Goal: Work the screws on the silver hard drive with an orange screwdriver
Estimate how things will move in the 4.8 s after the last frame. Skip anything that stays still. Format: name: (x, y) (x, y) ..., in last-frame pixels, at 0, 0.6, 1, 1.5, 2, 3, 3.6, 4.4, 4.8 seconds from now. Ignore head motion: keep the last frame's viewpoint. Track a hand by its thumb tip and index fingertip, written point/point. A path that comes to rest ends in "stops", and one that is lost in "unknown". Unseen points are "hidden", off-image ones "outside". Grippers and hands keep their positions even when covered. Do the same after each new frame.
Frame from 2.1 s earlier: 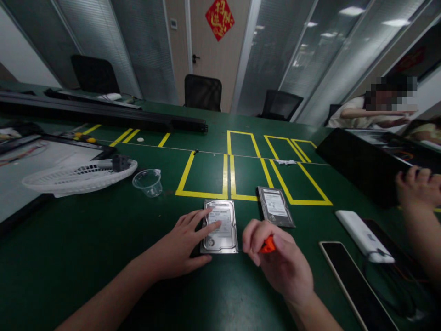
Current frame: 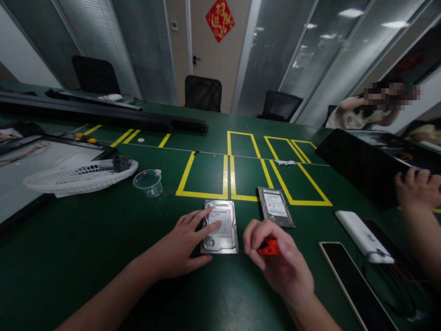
right hand: (276, 239)/(256, 253) (261, 250)/(259, 251) (279, 234)/(255, 251) (262, 251)/(256, 250) (258, 252)/(257, 247) (277, 240)/(252, 260) (270, 238)/(250, 254) (265, 243)/(247, 254) (265, 245)/(247, 255)

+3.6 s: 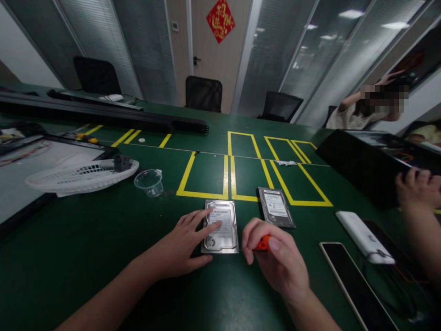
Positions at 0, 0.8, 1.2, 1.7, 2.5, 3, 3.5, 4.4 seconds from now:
right hand: (270, 237)/(250, 253) (266, 242)/(247, 253) (266, 245)/(248, 255) stops

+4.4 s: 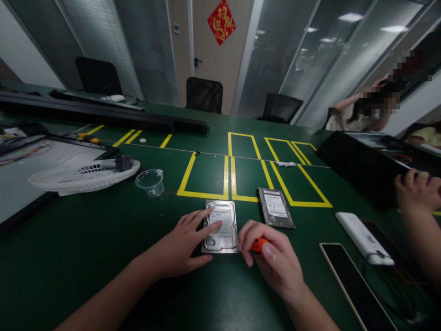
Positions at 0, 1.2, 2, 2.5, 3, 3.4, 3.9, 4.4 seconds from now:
right hand: (263, 245)/(245, 256) (265, 241)/(248, 252) (277, 237)/(254, 255) (271, 238)/(253, 254) (271, 238)/(258, 247) (272, 236)/(256, 253) (270, 237)/(254, 246) (269, 243)/(258, 246)

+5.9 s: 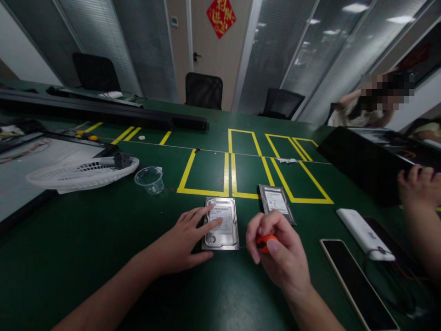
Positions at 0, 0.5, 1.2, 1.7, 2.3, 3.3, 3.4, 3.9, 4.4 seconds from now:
right hand: (268, 239)/(264, 239) (273, 236)/(260, 245) (271, 235)/(263, 243) (279, 231)/(263, 252) (280, 229)/(260, 248) (267, 235)/(266, 237) (268, 234)/(267, 236) (268, 238)/(264, 239) (274, 232)/(260, 246)

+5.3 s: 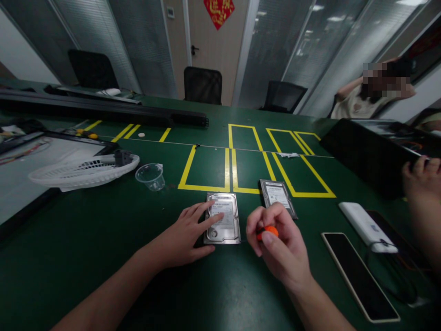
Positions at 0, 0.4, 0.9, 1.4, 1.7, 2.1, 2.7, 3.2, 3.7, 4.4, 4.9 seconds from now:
right hand: (265, 231)/(265, 230) (273, 225)/(259, 233) (280, 223)/(258, 234) (271, 229)/(264, 229) (279, 222)/(259, 238) (275, 228)/(265, 231) (269, 229)/(268, 230) (272, 229)/(265, 233) (279, 222)/(259, 238) (275, 225)/(260, 236) (286, 221)/(264, 233)

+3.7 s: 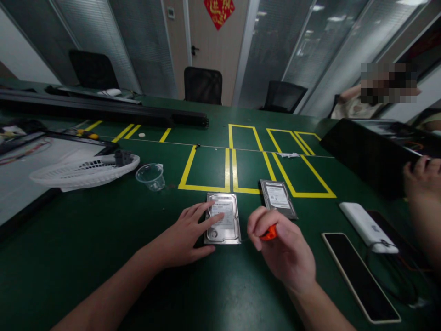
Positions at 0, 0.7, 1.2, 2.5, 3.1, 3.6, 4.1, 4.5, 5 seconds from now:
right hand: (279, 222)/(259, 238) (275, 225)/(260, 236) (286, 221)/(264, 233) (280, 225)/(267, 234) (270, 232)/(268, 232) (272, 227)/(261, 239) (281, 222)/(265, 232) (273, 227)/(268, 230) (283, 222)/(262, 238)

